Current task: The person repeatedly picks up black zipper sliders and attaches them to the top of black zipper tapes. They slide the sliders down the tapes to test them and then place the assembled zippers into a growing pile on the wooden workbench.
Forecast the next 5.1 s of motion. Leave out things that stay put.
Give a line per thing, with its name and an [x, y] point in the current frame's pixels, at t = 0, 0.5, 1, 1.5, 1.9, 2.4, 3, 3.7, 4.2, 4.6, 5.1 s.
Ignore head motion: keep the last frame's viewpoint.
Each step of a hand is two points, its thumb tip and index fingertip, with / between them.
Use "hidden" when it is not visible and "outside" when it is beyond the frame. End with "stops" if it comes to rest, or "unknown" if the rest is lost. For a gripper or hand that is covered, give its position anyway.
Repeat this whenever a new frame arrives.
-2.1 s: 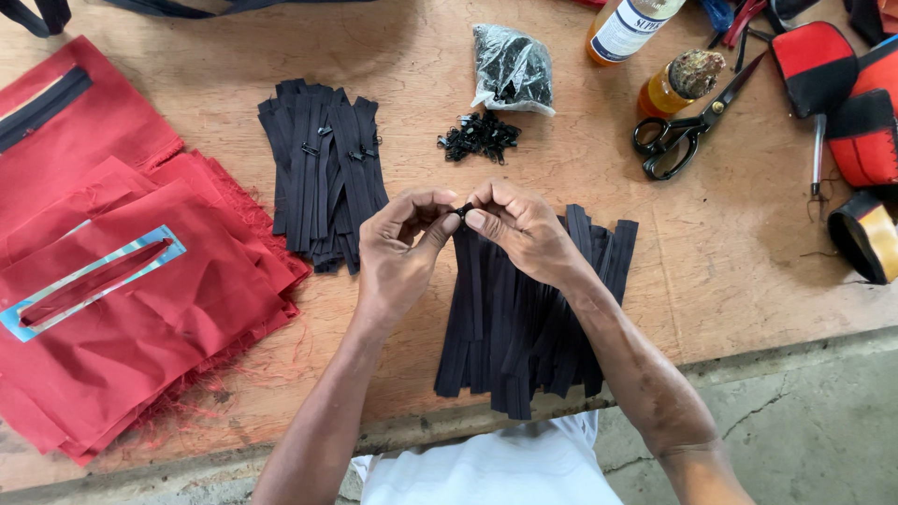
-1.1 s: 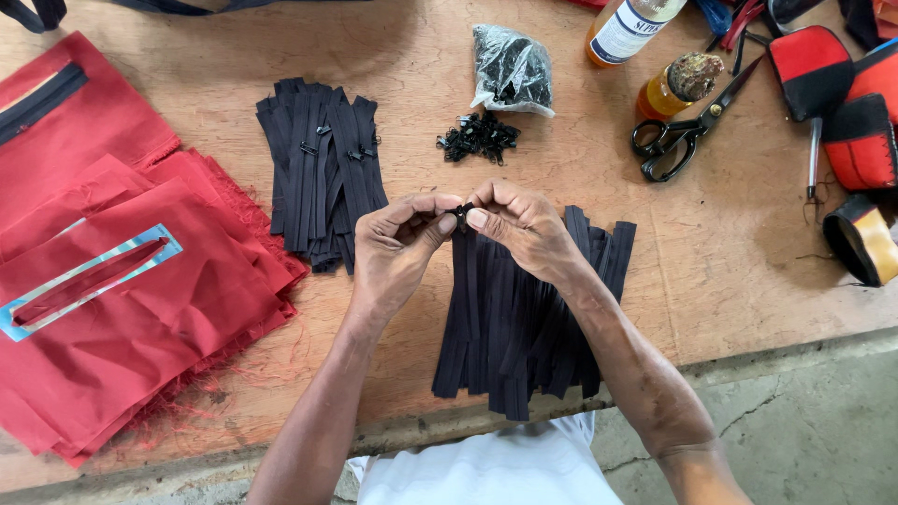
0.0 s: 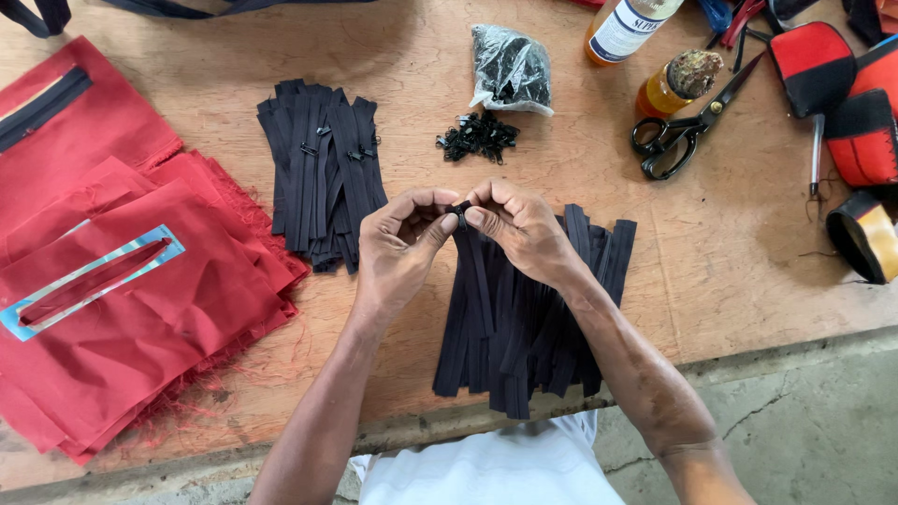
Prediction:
black zipper tape: [474, 274] [473, 273] [471, 272] [471, 279] [473, 282] [464, 274] [462, 278] [390, 234] [352, 196] stops
black zipper slider: [460, 215] [460, 213] [459, 213] [456, 218] [455, 220] [455, 223] [457, 227] hidden hidden [350, 156] [350, 156]
black zipper tape: hidden hidden hidden hidden hidden hidden hidden [482, 303] [482, 304] [480, 295] [473, 285]
left hand: [455, 220]/[453, 196] [451, 215]/[452, 194] [444, 209]/[449, 195] [441, 206]/[449, 211] [443, 206]/[446, 211] [400, 180]/[447, 201] [448, 210]/[450, 206] [387, 165]/[380, 169] [438, 189]/[439, 197] [483, 233]/[484, 233] [456, 205]/[460, 211]
right hand: [469, 213]/[469, 213] [468, 212]/[468, 214] [470, 211]/[463, 213] [461, 219]/[459, 225] [446, 244]/[448, 226] [460, 216]/[462, 213] [455, 221]/[462, 218] [481, 255]/[479, 226] [487, 246]/[490, 235] [493, 233]/[495, 219] [491, 231]/[496, 222]

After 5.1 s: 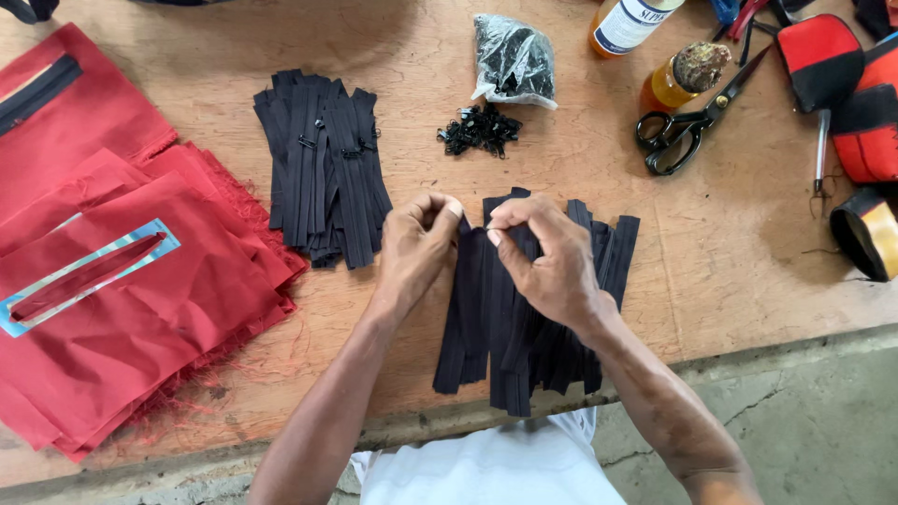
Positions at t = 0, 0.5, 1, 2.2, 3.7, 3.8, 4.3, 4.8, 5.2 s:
black zipper slider: hidden hidden [461, 169] [475, 210] stops
left hand: [458, 206]/[462, 212] [446, 207]/[450, 201] [459, 214]/[453, 199] [473, 220]/[450, 191] [468, 221]/[473, 201] stops
right hand: [492, 233]/[498, 223] [464, 162]/[459, 160] [457, 181]/[459, 167] [485, 209]/[481, 197] [487, 223]/[479, 217] [487, 222]/[479, 216] stops

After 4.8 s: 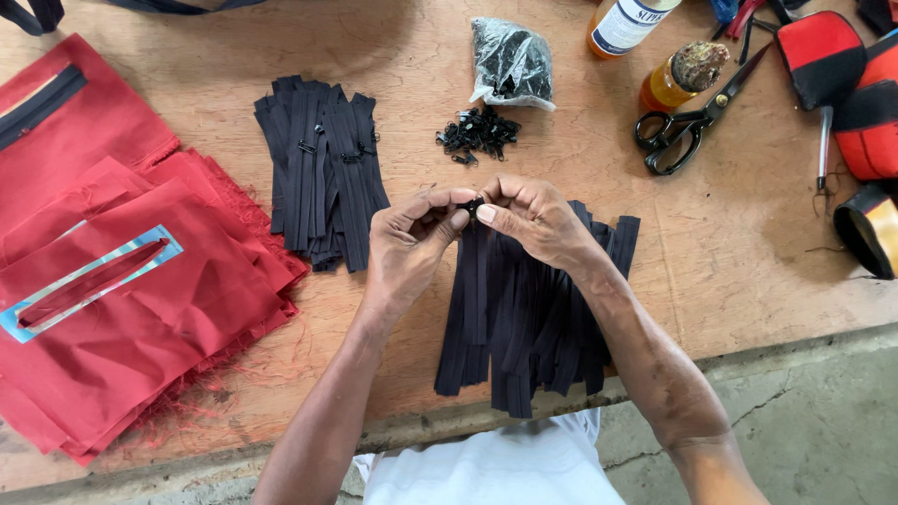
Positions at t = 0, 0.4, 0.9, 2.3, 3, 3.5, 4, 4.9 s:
left hand: [467, 217]/[471, 195] [466, 217]/[470, 193] [467, 217]/[469, 198] [463, 218]/[467, 199] [464, 216]/[460, 185] [459, 205]/[460, 205] [448, 198]/[450, 211] [449, 203]/[453, 197]
right hand: [484, 214]/[477, 212] [484, 212]/[477, 211] [481, 213]/[477, 211] [482, 215]/[475, 211] [480, 209]/[476, 206] [471, 224]/[477, 213] [456, 226]/[451, 211] [457, 212]/[462, 210]

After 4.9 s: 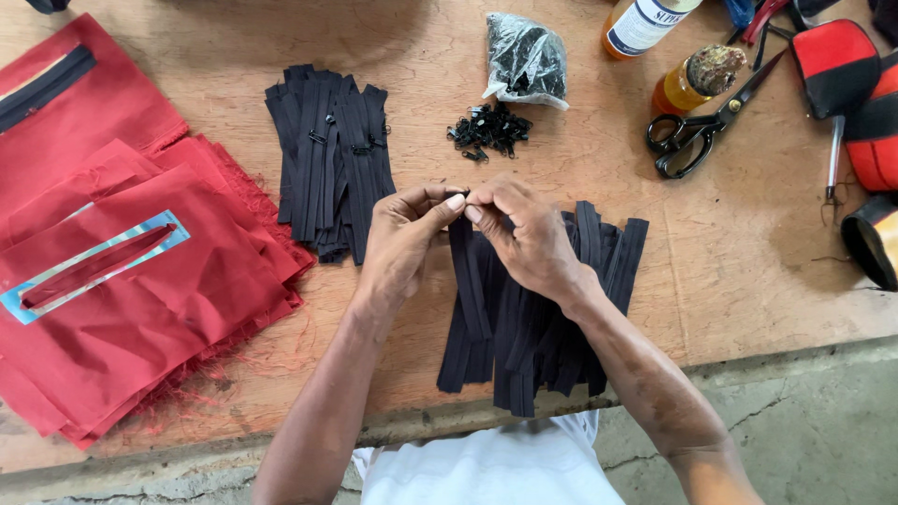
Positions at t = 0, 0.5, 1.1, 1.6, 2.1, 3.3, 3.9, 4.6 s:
black zipper tape: [469, 268] [443, 254] [371, 174] stops
black zipper slider: [466, 213] hidden hidden [365, 147] stops
black zipper tape: hidden [458, 315] [458, 315] [460, 313] [464, 302] [457, 272] [456, 269] [463, 273]
black zipper slider: hidden hidden hidden hidden hidden [474, 154] [496, 210] [474, 202]
left hand: [458, 200]/[461, 194] [439, 184]/[444, 183] [449, 177]/[445, 185] [463, 256]/[459, 236] [467, 220]/[467, 208] [454, 201]/[458, 191] [458, 202]/[454, 189] [471, 212]/[450, 185]
right hand: [467, 209]/[472, 208] [481, 220]/[473, 203] [479, 255]/[488, 243] [492, 250]/[491, 227] [478, 233]/[480, 218] [494, 157]/[479, 144] [506, 200]/[500, 196] [484, 203]/[479, 185]

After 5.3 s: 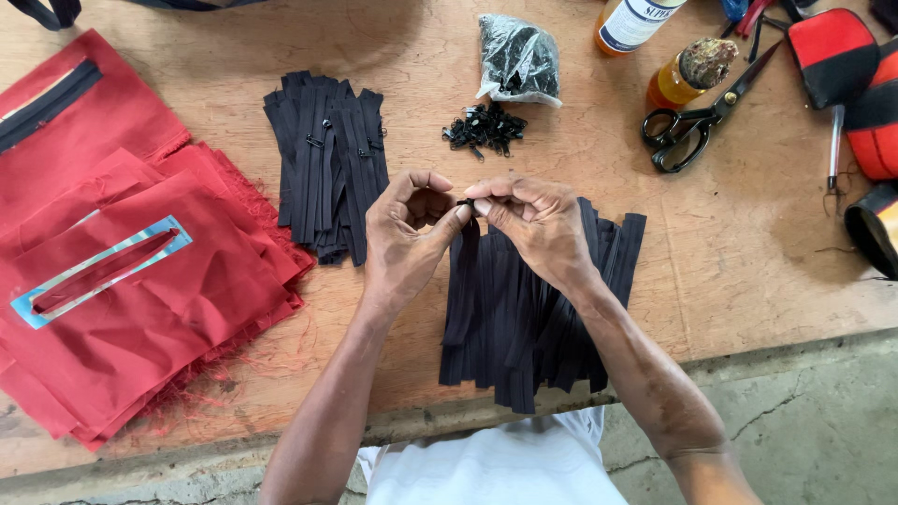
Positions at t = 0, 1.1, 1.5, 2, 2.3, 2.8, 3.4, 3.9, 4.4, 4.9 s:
left hand: [466, 209]/[448, 188] [463, 214]/[466, 194] [465, 215]/[468, 194] [467, 216]/[472, 198] [464, 215]/[467, 192] [467, 216]/[472, 196] [468, 216]/[471, 202] [467, 214]/[459, 182] [463, 215]/[469, 193] [464, 217]/[470, 195]
right hand: [480, 206]/[472, 191] [485, 216]/[477, 209] stops

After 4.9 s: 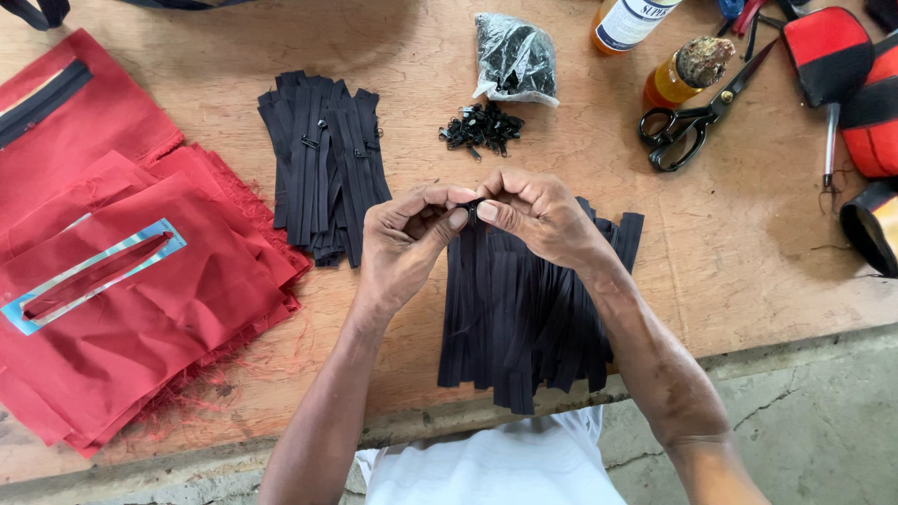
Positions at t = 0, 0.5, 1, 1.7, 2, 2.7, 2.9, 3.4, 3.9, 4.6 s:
black zipper tape: [464, 269] [466, 270] [471, 269] [464, 268] [460, 269] [461, 252] [459, 247] [449, 254] [351, 178] [345, 172]
black zipper slider: [473, 208] [470, 211] [468, 207] [448, 209] [450, 208] [455, 207] [457, 205] [451, 223] [412, 189] [351, 138]
left hand: [464, 219]/[469, 196] [465, 216]/[468, 200] [465, 216]/[460, 186] [440, 193]/[446, 202] [443, 194]/[448, 201] [405, 173]/[450, 195] [399, 173]/[448, 191] [448, 195]/[452, 194] [369, 139]/[358, 141] [478, 230]/[479, 224]
right hand: [483, 209]/[479, 209] [479, 213]/[475, 211] [478, 212]/[477, 204] [451, 223]/[453, 207] [443, 234]/[445, 208] [462, 209]/[463, 204] [464, 204]/[471, 201] [455, 224]/[462, 218] [466, 265]/[480, 220] [485, 233]/[493, 223]

